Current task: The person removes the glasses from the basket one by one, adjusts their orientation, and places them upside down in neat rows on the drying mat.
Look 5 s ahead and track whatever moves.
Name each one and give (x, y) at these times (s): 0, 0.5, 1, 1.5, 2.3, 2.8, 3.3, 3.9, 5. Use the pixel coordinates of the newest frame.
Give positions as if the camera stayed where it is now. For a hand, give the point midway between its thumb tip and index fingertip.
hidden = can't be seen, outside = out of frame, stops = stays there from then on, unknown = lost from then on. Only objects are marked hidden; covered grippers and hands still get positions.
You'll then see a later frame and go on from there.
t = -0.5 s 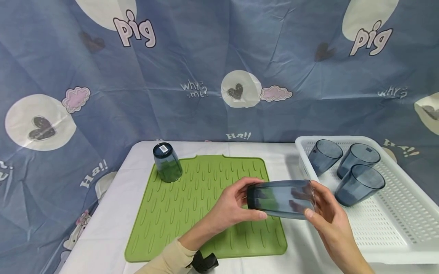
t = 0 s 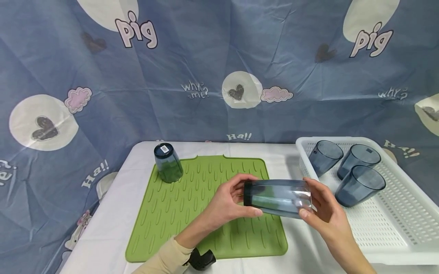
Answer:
blue translucent glass: (278, 197) (273, 195) (266, 196) (259, 196) (249, 189) (235, 178) (221, 170) (213, 167) (213, 162)
left hand: (255, 196) (250, 191) (243, 190) (241, 187) (233, 178) (225, 169) (215, 159) (207, 156) (209, 152)
right hand: (298, 194) (306, 194) (313, 194) (317, 194) (324, 195) (335, 190) (336, 188) (334, 190) (338, 192)

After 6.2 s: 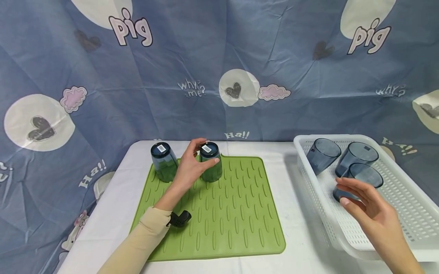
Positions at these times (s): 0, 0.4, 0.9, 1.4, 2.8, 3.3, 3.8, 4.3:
left hand: (208, 149) (209, 148) (223, 158) (232, 166) (238, 180) stops
right hand: (337, 190) (342, 191) (352, 188) (364, 181) (367, 176) (361, 175) stops

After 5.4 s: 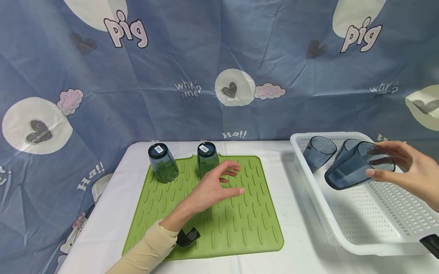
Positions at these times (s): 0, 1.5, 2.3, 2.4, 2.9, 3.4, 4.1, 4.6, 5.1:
blue translucent glass: (359, 166) (322, 172) (304, 176) (301, 178) (285, 184) (275, 185) (272, 185) (268, 183) (260, 185)
left hand: (238, 178) (244, 180) (249, 183) (251, 183) (254, 187) (255, 189) (251, 187) (246, 184) (245, 177)
right hand: (366, 156) (342, 170) (324, 175) (321, 176) (307, 180) (296, 183) (292, 183) (306, 181) (331, 181)

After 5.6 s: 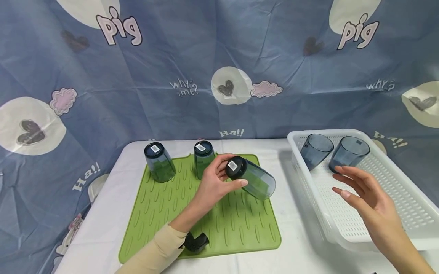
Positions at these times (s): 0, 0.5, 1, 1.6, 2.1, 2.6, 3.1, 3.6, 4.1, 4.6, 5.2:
blue translucent glass: (251, 177) (245, 168) (242, 162) (242, 159) stops
left hand: (236, 168) (234, 159) (238, 151) (240, 147) (243, 147) (244, 147) (245, 148) (242, 148) (240, 152) (235, 160) (231, 175)
right hand: (338, 180) (340, 181) (341, 181) (340, 179) (342, 180) (341, 180) (341, 180) (340, 179) (343, 176) (360, 149) (356, 141)

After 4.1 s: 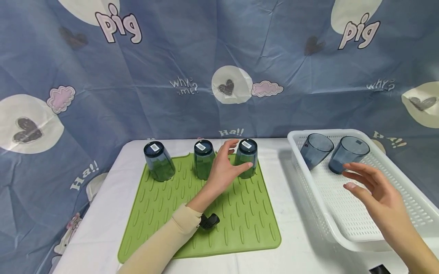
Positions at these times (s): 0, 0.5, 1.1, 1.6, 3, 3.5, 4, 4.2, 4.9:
blue translucent glass: (349, 155) (349, 155) (349, 155) (349, 155) (356, 153) (361, 154) (363, 157) (360, 158) (333, 169)
left hand: (241, 151) (235, 160) (232, 174) (233, 182) (222, 186) (221, 185) (224, 186) (225, 187) (230, 185)
right hand: (344, 176) (361, 149) (357, 141) (349, 143) (358, 141) (366, 143) (376, 146) (376, 150) (353, 164)

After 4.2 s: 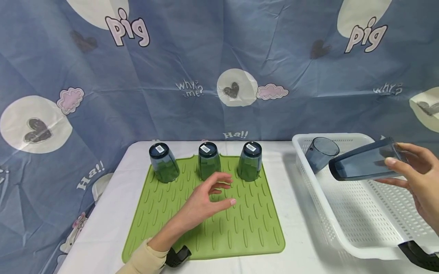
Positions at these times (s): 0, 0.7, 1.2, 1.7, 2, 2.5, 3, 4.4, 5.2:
blue translucent glass: (367, 162) (339, 172) (318, 179) (295, 191) (287, 193) (277, 195) (274, 193) (256, 192) (227, 198)
left hand: (229, 189) (234, 187) (240, 186) (248, 193) (253, 197) (258, 197) (253, 195) (234, 194) (208, 189)
right hand: (383, 154) (359, 167) (336, 174) (312, 184) (302, 186) (292, 189) (289, 188) (282, 186) (283, 187)

